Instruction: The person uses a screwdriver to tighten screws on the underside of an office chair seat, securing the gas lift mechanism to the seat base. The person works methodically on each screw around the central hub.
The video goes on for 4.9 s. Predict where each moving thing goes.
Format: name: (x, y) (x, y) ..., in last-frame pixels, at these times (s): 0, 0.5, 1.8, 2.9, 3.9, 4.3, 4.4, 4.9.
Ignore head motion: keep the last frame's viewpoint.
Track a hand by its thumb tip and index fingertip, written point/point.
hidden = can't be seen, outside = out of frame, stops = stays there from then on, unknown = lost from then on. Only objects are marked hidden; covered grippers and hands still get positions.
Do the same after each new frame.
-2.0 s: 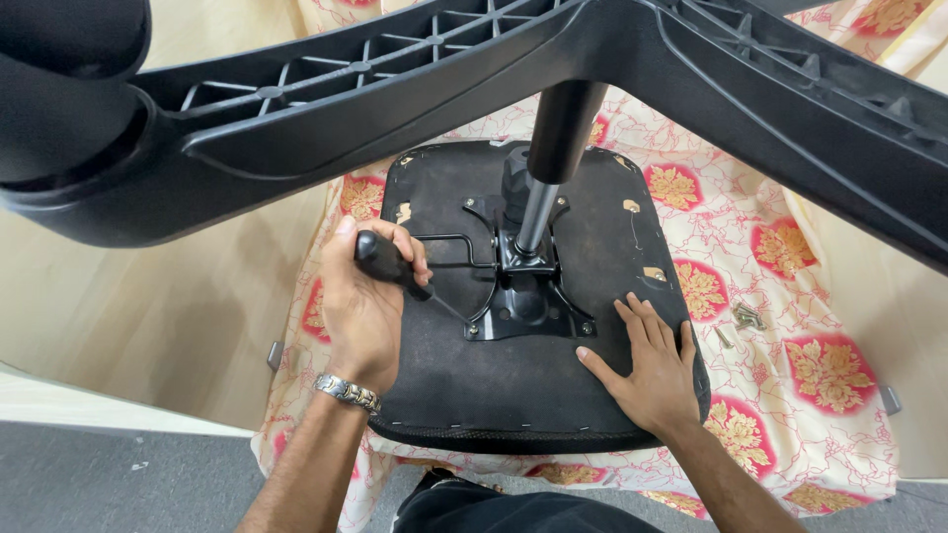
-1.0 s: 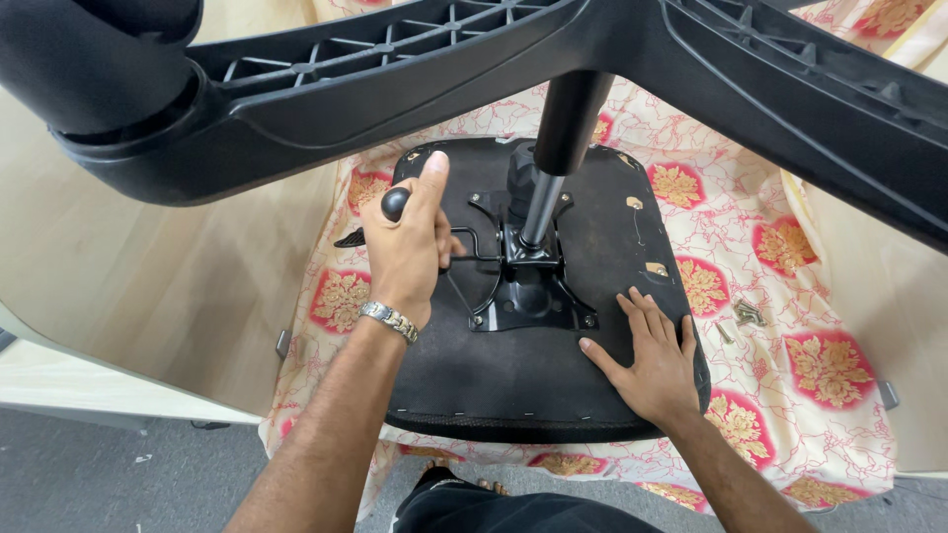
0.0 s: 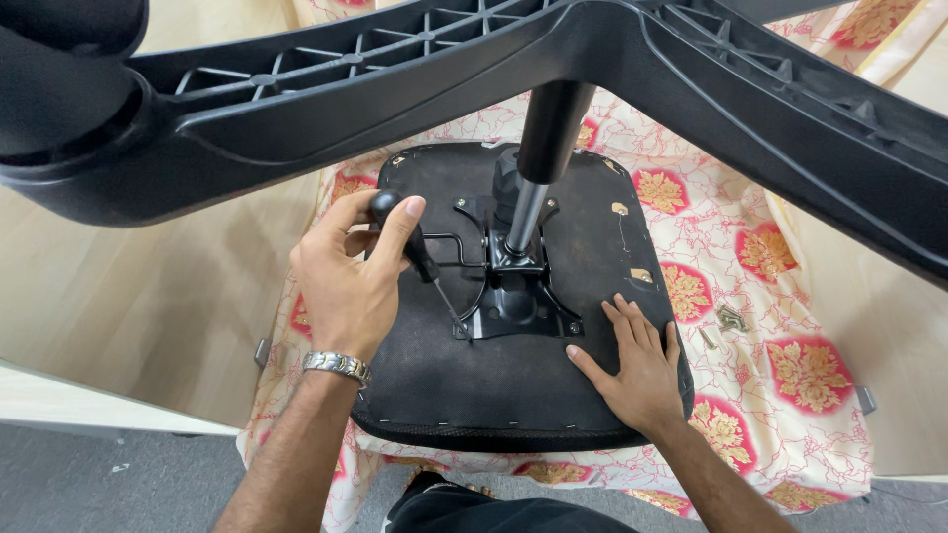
black-handled screwdriver: (419, 258) (391, 261) (456, 226) (412, 243) (442, 245) (441, 242) (441, 245) (436, 249)
left hand: (416, 203)/(397, 199) (376, 200)/(352, 216) (470, 370)/(435, 300) stops
right hand: (572, 354)/(610, 304) (573, 355)/(611, 306) (446, 217)/(440, 160) (389, 244)/(397, 209) (392, 253)/(439, 228) (393, 235)/(430, 214) (395, 237)/(426, 203) (409, 223)/(426, 207)

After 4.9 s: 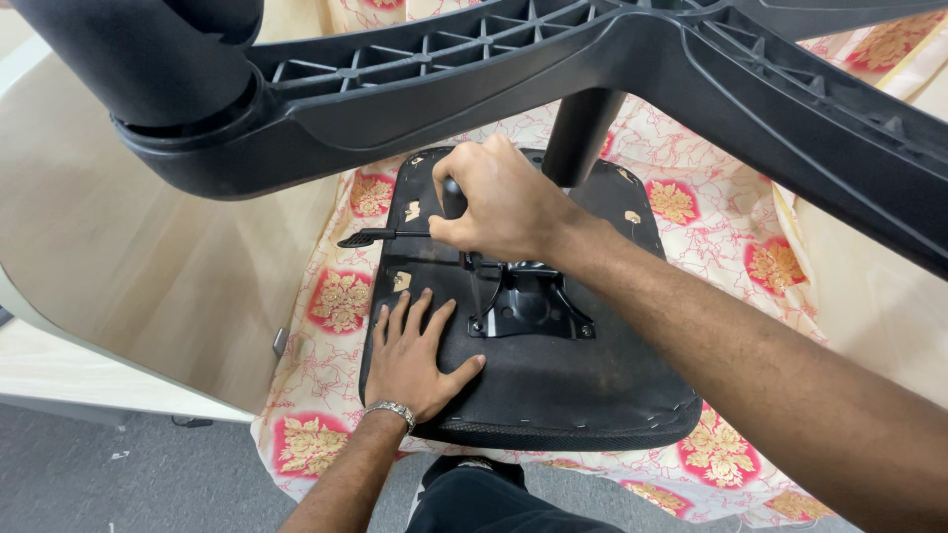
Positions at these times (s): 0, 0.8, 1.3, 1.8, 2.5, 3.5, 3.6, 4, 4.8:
right hand: (440, 219)/(456, 205) (440, 214)/(465, 205) (442, 212)/(461, 197) (441, 212)/(459, 193) (428, 220)/(430, 187) (464, 251)/(450, 235) (453, 259)/(449, 230) (479, 271)/(465, 241) (466, 276)/(447, 254)

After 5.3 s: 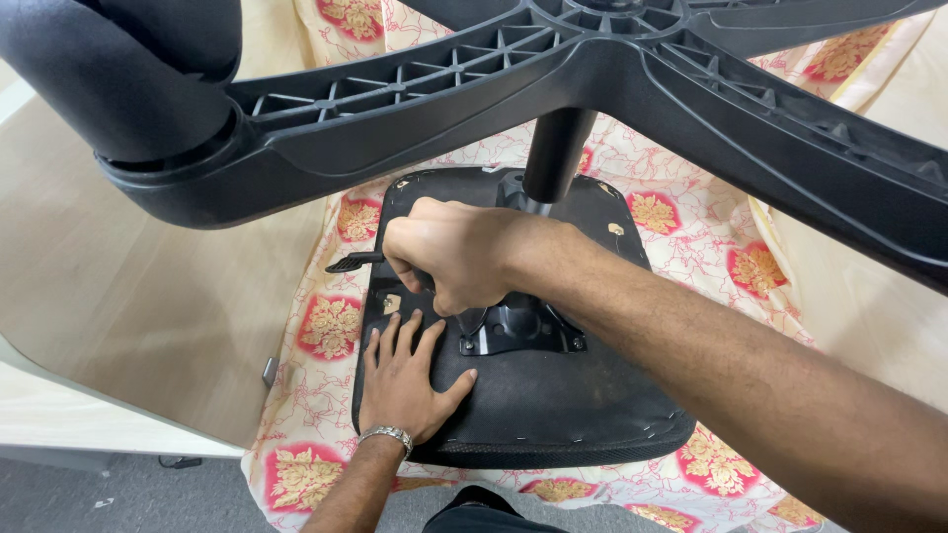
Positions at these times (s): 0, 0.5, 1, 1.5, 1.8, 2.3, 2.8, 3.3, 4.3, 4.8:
black-handled screwdriver: (434, 293) (437, 287) (445, 273) (451, 272) (466, 274) (461, 264) (466, 269) (457, 267) (444, 272) (442, 274)
right hand: (435, 313)/(419, 281) (401, 277)/(421, 249) (448, 285)/(438, 267) (466, 273)/(433, 261) (420, 245)/(454, 220) (453, 266)/(440, 232) (431, 273)/(454, 225) (409, 260)/(446, 222) (394, 276)/(425, 227) (390, 277)/(424, 234)

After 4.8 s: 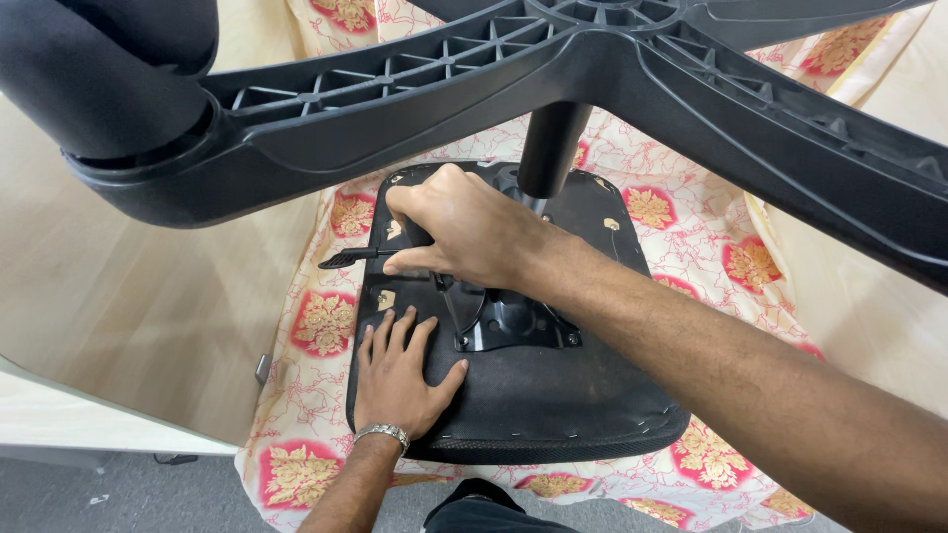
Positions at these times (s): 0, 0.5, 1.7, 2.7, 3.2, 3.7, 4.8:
black-handled screwdriver: (436, 269) (434, 273) (433, 277) (469, 258) (449, 263) (436, 275) (424, 266)
right hand: (383, 273)/(417, 230) (382, 278)/(412, 232) (403, 271)/(393, 236) (443, 261)/(449, 206) (439, 274)/(409, 222) (426, 285)/(387, 234) (384, 265)/(372, 219)

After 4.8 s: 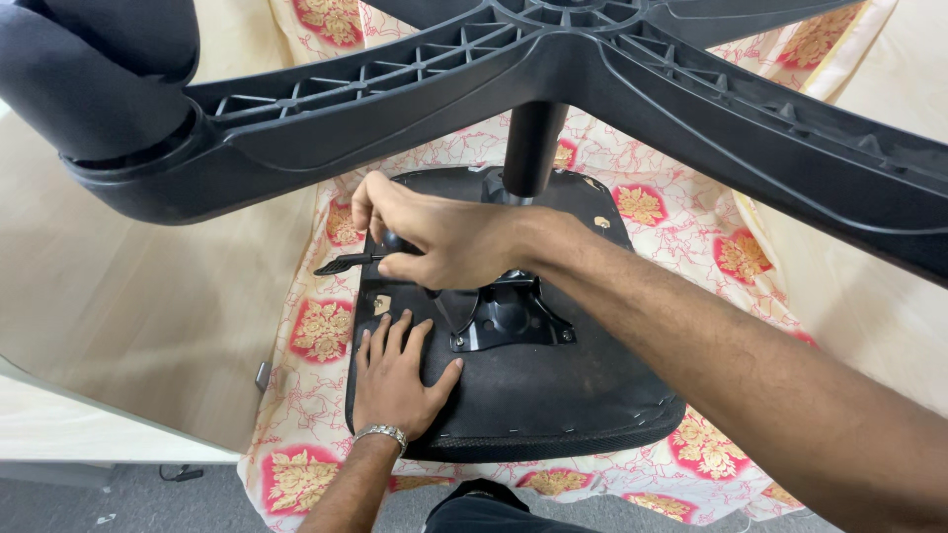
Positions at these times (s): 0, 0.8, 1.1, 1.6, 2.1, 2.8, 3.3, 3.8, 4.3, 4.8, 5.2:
black-handled screwdriver: (416, 271) (421, 276) (417, 281) (386, 294) (383, 295) (405, 312) (384, 314) (381, 310) (373, 307) (378, 296) (395, 294)
left hand: (458, 366)/(424, 321) (405, 238)/(397, 188) (402, 242)/(407, 221) (349, 264)/(356, 242) (345, 267)/(351, 248) (406, 256)/(378, 290) (326, 233)/(360, 285) (337, 233)/(358, 292) (315, 233)/(337, 290) (293, 253)/(352, 259) (390, 238)/(362, 270)
right hand: (377, 272)/(364, 227) (412, 257)/(394, 214) (519, 293)/(529, 263) (559, 369)/(574, 317) stops

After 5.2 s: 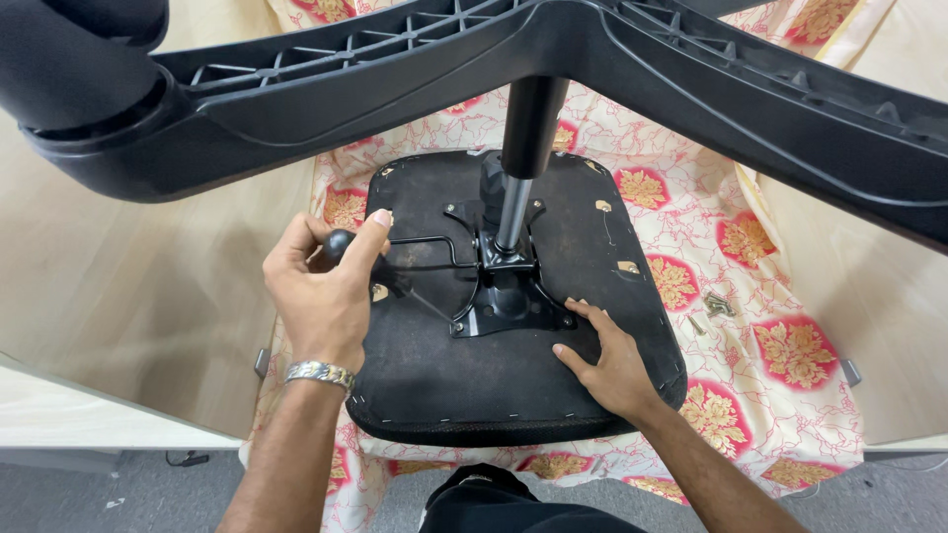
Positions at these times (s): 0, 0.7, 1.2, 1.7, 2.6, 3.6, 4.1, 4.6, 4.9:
black-handled screwdriver: (384, 274) (399, 281) (375, 293) (365, 303) (366, 279) (398, 301) (349, 302) stops
left hand: (378, 216)/(350, 250) (409, 223)/(384, 249) (364, 237)/(351, 259) (345, 245)/(335, 266) (319, 234)/(348, 235) (366, 280)/(380, 265) (259, 251)/(279, 267) (258, 264)/(275, 278) (262, 263)/(282, 280)

